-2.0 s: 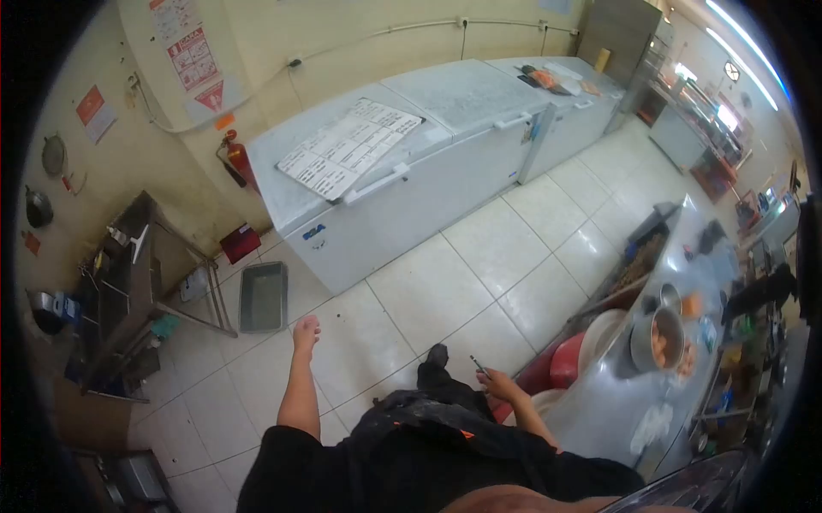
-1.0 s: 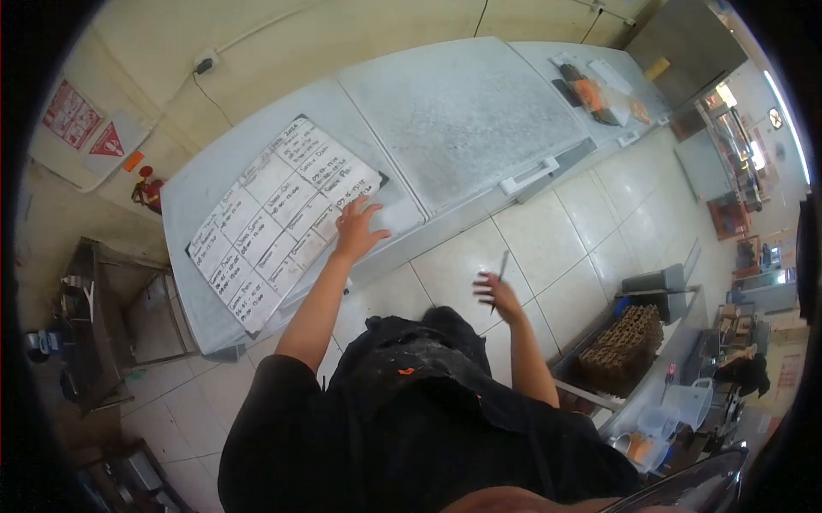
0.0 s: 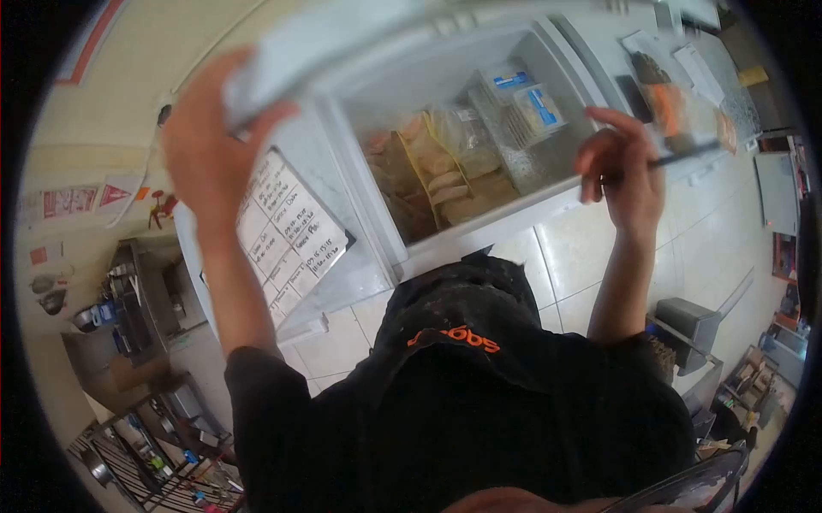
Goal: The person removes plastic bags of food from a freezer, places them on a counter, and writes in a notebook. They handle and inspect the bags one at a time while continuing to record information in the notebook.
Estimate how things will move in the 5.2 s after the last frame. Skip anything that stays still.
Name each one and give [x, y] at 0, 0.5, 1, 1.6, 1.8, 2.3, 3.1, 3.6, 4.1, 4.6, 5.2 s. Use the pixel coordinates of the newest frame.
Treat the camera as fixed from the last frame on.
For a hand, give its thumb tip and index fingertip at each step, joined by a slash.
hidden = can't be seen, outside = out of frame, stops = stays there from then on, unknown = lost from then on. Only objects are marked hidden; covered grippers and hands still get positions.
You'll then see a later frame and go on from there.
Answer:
black pencil: [661, 162] [461, 235] [394, 190] [302, 130] [310, 135] [309, 135] [226, 25] hidden hidden [300, 166] [396, 253]
white chest freezer lid: [372, 32] [253, 12] [286, 47] [286, 47] [286, 47] [286, 47] [286, 47] outside outside [507, 73] [490, 125]
right hand: [644, 140]/[588, 115] [484, 248]/[474, 240] [411, 212]/[409, 210] [387, 205]/[389, 198] [383, 212]/[388, 205] [379, 221]/[377, 218] [490, 157]/[481, 147] unknown

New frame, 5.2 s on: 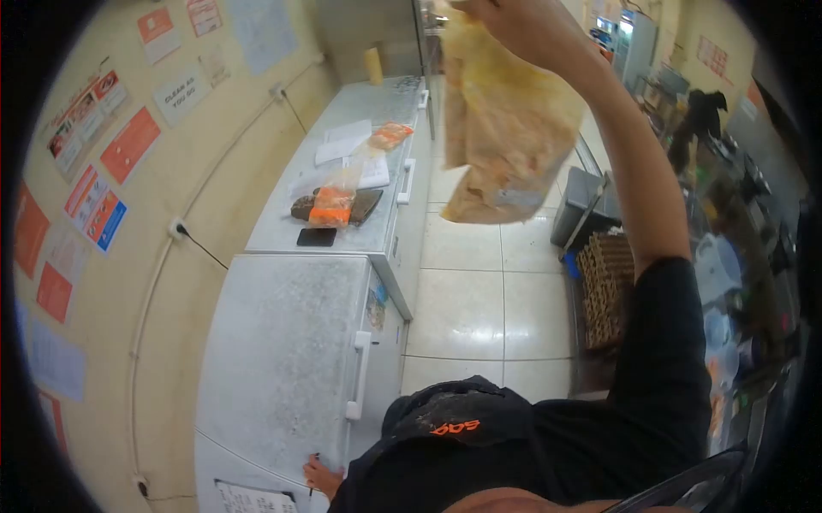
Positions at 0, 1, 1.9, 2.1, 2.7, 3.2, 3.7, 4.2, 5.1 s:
black pencil: [313, 475] hidden [287, 227] [271, 227] [306, 92] [345, 129] [370, 87] [387, 90] [380, 101]
white chest freezer lid: [285, 359] [258, 322] [258, 322] [258, 322] [258, 322] [258, 322] [258, 322] [258, 322] hidden
larger yellow bag of frozen meat: [507, 135] [495, 91] [420, 80] [410, 86] [377, 100] stops
smaller yellow bag of frozen meat: [460, 122] [492, 86] [411, 81] [402, 89] [396, 98] [391, 86] stops
stapled paper notebook: [337, 176] [337, 176] [337, 176] [299, 185] [329, 72] [368, 118] [366, 86] [368, 116] [377, 116]
left hand: [344, 470]/[313, 457] [327, 195]/[321, 200] [298, 211]/[289, 228] [278, 221]/[262, 232] [310, 90]/[301, 96] [350, 125]/[345, 132] [362, 85]/[365, 90] [368, 116]/[354, 117] [361, 113]/[355, 114]
right hand: outside/[486, 4] [488, 42]/[487, 41] [408, 57]/[409, 58] [399, 67]/[402, 69] [365, 89]/[370, 89] [369, 83]/[366, 81] [373, 81]/[370, 81] [383, 97]/[381, 100] [375, 110]/[374, 109]

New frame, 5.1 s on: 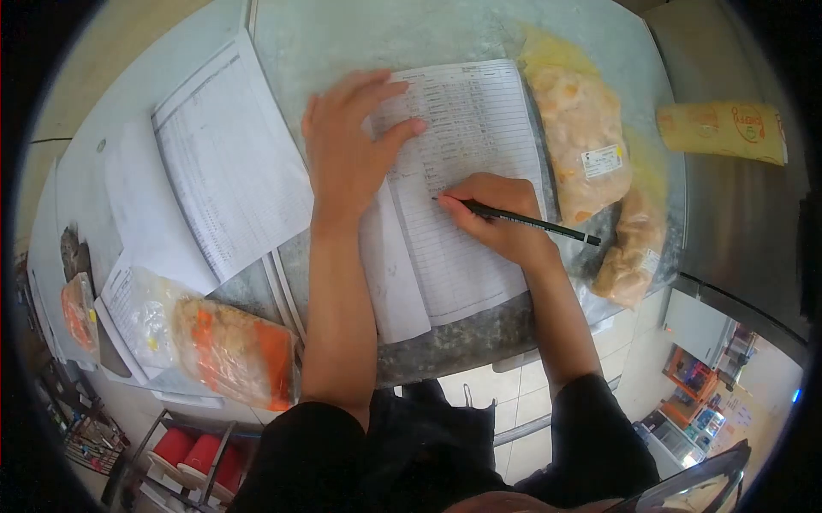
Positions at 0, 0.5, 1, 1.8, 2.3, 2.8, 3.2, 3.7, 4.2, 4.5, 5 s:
black pencil: [519, 219] [518, 222] [523, 225] [534, 222] [536, 218] [542, 220] [535, 223] [534, 221] [557, 213] stops
right hand: [446, 207]/[454, 198] [445, 205]/[454, 200] [450, 204]/[459, 199] [463, 203]/[471, 196] [467, 197]/[476, 193] [470, 197]/[480, 193] [475, 200]/[484, 200] [478, 199]/[487, 199] [491, 188]/[499, 191] [484, 194]/[492, 192] [485, 191]/[496, 192]

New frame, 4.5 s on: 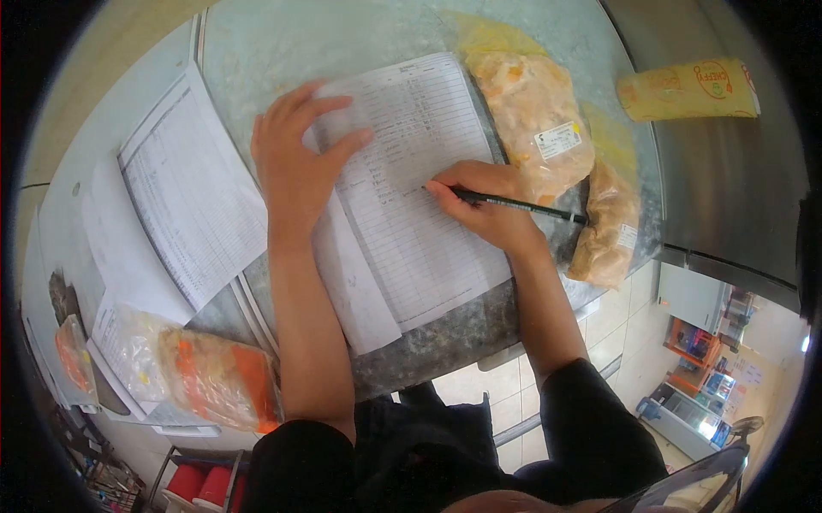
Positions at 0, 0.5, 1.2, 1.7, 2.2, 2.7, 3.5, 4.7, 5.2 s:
black pencil: [507, 203] [508, 204] [511, 204] [516, 200] [520, 194] [509, 193] [524, 191] [546, 182] [165, 92]
left hand: [361, 136]/[342, 104] [361, 137]/[343, 102] [364, 135]/[344, 107] [364, 135]/[344, 106] [362, 136]/[343, 106] [359, 137]/[342, 106] [357, 136]/[341, 105] [352, 136]/[333, 110] [241, 125]/[233, 108]
right hand: [433, 192]/[443, 189] [434, 189]/[447, 188] [438, 185]/[453, 188] [442, 181]/[457, 188] [449, 177]/[458, 184] [451, 168]/[454, 156] [452, 168]/[465, 179] [475, 151]/[478, 164] [143, 106]/[139, 94]

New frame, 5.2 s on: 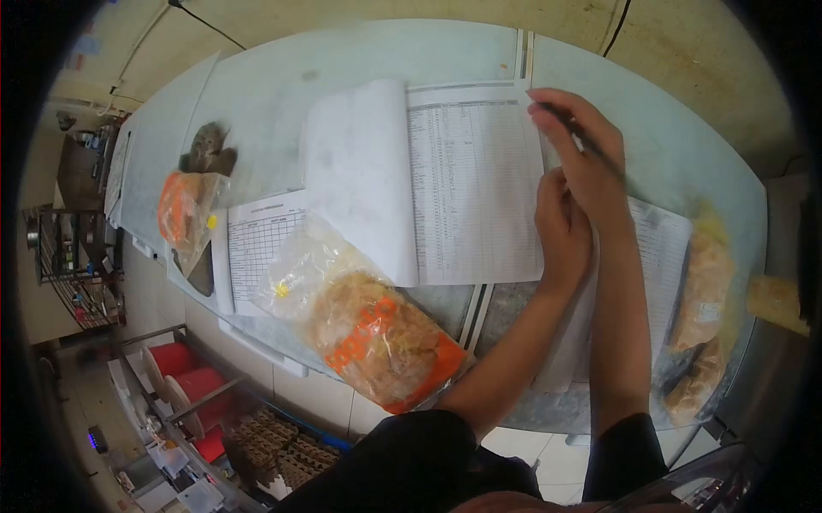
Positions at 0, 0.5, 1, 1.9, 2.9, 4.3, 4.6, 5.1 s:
black pencil: [575, 130] [625, 137] [719, 230] hidden hidden hidden hidden hidden
large clear and orange food bag: [366, 327] [366, 327] [366, 327] [366, 327] [371, 329] [484, 325] [587, 505] outside
left hand: [581, 190]/[576, 169] [584, 186]/[580, 167] [603, 197]/[602, 186] unknown
right hand: [547, 116]/[541, 98] [584, 105]/[574, 100] [681, 270]/[665, 273] [548, 452]/[558, 439] [420, 376]/[450, 317] [493, 479]/[548, 372] unknown

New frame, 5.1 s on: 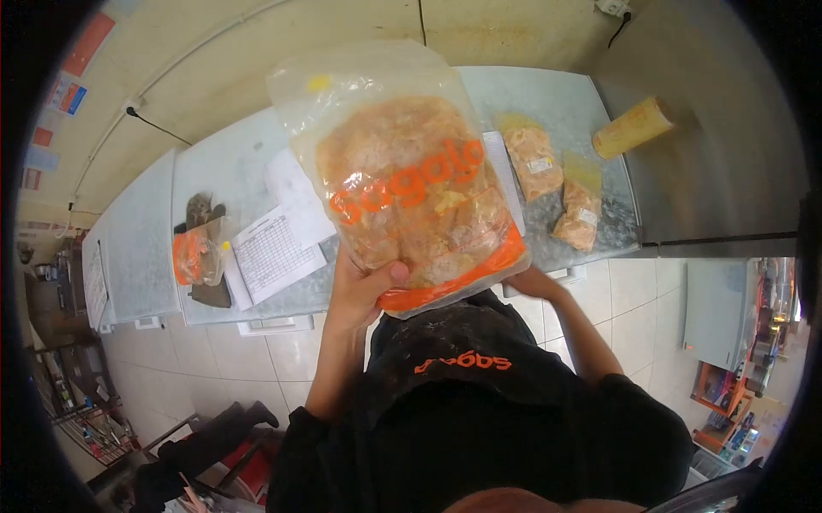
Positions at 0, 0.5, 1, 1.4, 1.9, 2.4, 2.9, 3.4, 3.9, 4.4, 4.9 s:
black pencil: hidden hidden hidden hidden hidden [424, 167] [419, 176] [518, 186] stops
larger yellow bag of frozen meat: [530, 156] [530, 156] [530, 156] [528, 153] [546, 141] stops
stapled paper notebook: [503, 177] [503, 177] [503, 177] [503, 177] [465, 185] [483, 185] [475, 186] stops
large clear and orange food bag: [405, 186] [389, 220] [364, 226] stops
left hand: [407, 266]/[382, 204] [376, 257]/[364, 232] [350, 257]/[343, 246] [370, 240]/[360, 219] [439, 218]/[441, 196] [474, 231]/[464, 203] [467, 216]/[458, 199] [462, 200]/[466, 182] stops
right hand: [493, 275]/[494, 270] [526, 306]/[520, 303] [509, 213]/[517, 190] [533, 190]/[553, 161] [547, 171]/[558, 145] [430, 176]/[430, 172] [418, 169]/[419, 163] [492, 174]/[492, 167] [494, 174]/[494, 173] stops

